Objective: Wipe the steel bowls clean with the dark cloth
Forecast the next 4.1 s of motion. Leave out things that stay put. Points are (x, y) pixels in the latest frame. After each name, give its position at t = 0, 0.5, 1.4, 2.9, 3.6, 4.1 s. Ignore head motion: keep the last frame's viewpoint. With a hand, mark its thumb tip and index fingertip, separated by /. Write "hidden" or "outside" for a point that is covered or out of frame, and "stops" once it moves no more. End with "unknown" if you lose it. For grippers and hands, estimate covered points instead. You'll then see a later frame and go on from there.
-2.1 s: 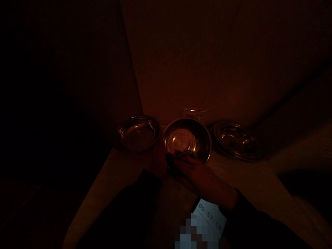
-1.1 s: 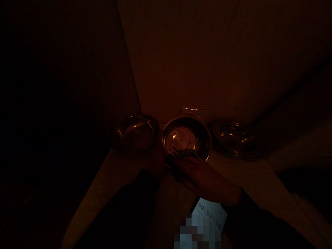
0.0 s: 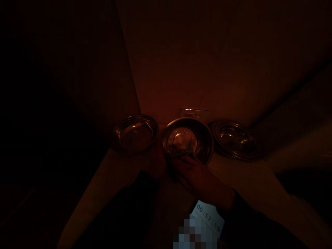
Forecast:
dark cloth: (176, 162) (175, 162) (176, 163) (173, 148) (177, 144) (180, 143)
right hand: (177, 175)/(169, 163) (175, 174)/(169, 162) (178, 175)/(172, 163) (176, 154)/(171, 140) (183, 151)/(177, 138) (187, 152)/(180, 138)

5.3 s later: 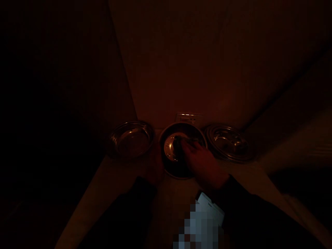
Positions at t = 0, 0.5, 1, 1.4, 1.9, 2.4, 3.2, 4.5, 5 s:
dark cloth: (182, 148) (182, 147) (182, 159) (173, 161) (183, 163) (171, 165) (181, 169) (171, 166) (171, 165)
right hand: (188, 155)/(181, 141) (188, 155)/(181, 142) (187, 170)/(180, 161) (173, 170)/(163, 160) (190, 174)/(182, 168) (169, 173)/(163, 165) (182, 185)/(173, 172) (170, 181)/(165, 164) (168, 180)/(163, 164)

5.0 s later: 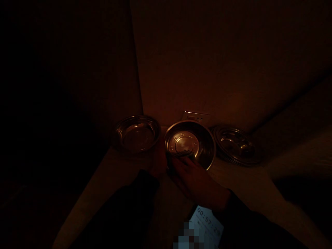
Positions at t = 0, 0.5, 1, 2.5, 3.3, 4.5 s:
dark cloth: (176, 162) (176, 161) (186, 166) hidden (187, 154) (185, 163)
right hand: (173, 177)/(168, 160) (170, 174)/(166, 161) (187, 181)/(179, 173) unknown

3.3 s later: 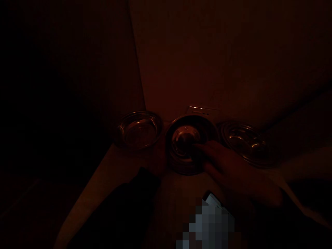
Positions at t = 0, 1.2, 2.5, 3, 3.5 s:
dark cloth: (190, 152) (188, 162) (186, 167) (188, 167) (189, 166)
right hand: (202, 160)/(191, 147) (197, 186)/(188, 175) (189, 179)/(179, 168) stops

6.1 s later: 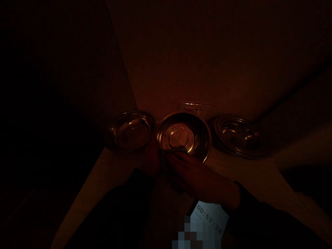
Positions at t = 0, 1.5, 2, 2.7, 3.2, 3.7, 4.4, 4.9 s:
dark cloth: (173, 160) (174, 163) (174, 160) (179, 162) (179, 160) (177, 157) (177, 155) (184, 165)
right hand: (173, 177)/(164, 158) (176, 177)/(167, 165) (168, 174)/(162, 155) (175, 173)/(170, 161) (176, 168)/(172, 159) (178, 167)/(171, 154) (178, 169)/(169, 154) (182, 177)/(176, 169)

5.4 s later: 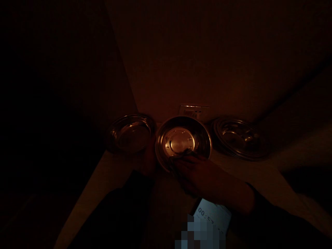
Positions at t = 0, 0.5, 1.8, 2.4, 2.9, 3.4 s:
dark cloth: (181, 164) (181, 166) (175, 164) (179, 168) (181, 158) (178, 156)
right hand: (180, 179)/(174, 169) (180, 175)/(173, 164) (175, 176)/(168, 161) (190, 183)/(174, 159) (195, 162)/(185, 153) (188, 164)/(181, 154)

